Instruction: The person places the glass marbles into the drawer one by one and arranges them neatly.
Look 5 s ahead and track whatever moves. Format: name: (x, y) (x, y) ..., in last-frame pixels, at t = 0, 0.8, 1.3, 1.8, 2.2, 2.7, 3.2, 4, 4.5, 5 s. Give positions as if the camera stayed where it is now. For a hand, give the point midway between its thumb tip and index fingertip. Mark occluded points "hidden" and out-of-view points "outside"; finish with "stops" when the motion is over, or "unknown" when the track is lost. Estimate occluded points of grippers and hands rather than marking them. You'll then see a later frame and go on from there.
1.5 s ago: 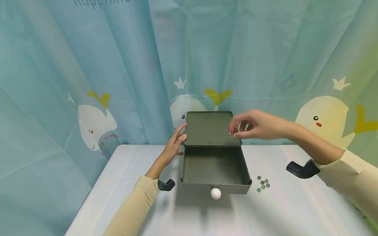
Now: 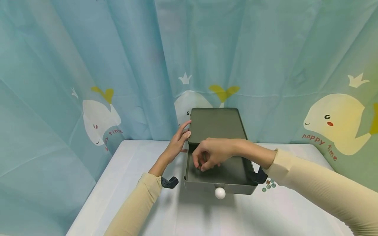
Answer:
glass marble with amber tint: (199, 168) (199, 173) (200, 173) (201, 180) hidden hidden hidden hidden hidden hidden
right hand: (200, 171) (201, 174) (201, 175) (201, 171) (207, 162) (233, 144) (264, 147) (265, 173) (264, 177) (265, 179)

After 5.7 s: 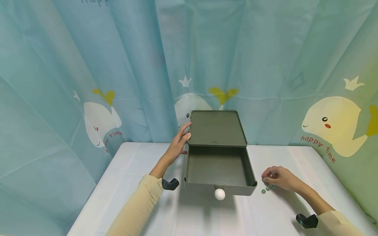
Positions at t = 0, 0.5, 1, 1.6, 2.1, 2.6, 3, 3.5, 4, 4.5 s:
dark green glass marble: (263, 179) (263, 179) (266, 168) (269, 144) (262, 139) (231, 142) (213, 156) (210, 166) (211, 172) (214, 174)
right hand: (264, 180) (264, 181) (266, 170) (271, 147) (264, 142) (233, 145) (214, 157) (212, 168) (213, 174) (215, 175)

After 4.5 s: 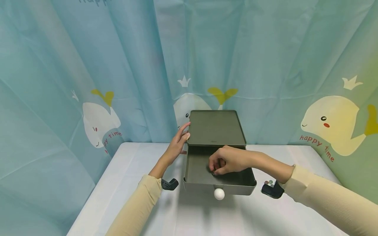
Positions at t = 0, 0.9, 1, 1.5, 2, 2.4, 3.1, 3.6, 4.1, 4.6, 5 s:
right hand: (215, 174) (226, 156) (231, 152) (261, 152) (269, 165) (271, 172) (272, 181) stops

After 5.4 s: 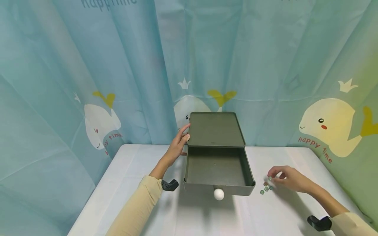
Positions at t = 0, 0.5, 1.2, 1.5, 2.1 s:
green glass marble: (270, 178) (273, 167) (271, 142) (264, 134) (232, 132)
right hand: (272, 180) (274, 169) (273, 146) (266, 138) (234, 135)

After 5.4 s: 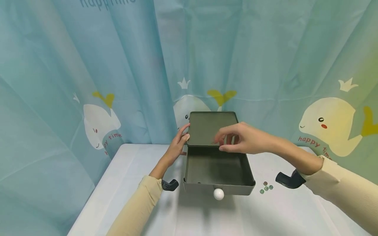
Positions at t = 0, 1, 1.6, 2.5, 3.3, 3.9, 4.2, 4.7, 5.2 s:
green glass marble: hidden hidden hidden hidden hidden hidden hidden (254, 178) (257, 163)
right hand: (218, 148) (252, 142) (255, 156) (254, 181) (254, 183) (254, 183) (254, 182) (255, 179) (258, 165)

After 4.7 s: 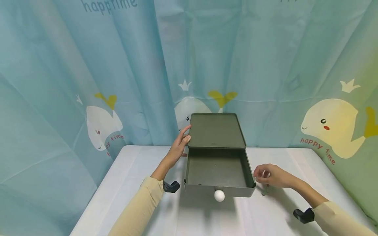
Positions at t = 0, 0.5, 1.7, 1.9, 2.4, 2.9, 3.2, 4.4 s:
green glass marble: (256, 180) (258, 164) (255, 128) (246, 129) (221, 137) (204, 152) (198, 165) (198, 177)
right hand: (257, 180) (259, 167) (258, 131) (248, 132) (222, 140) (205, 154) (199, 166) (199, 178)

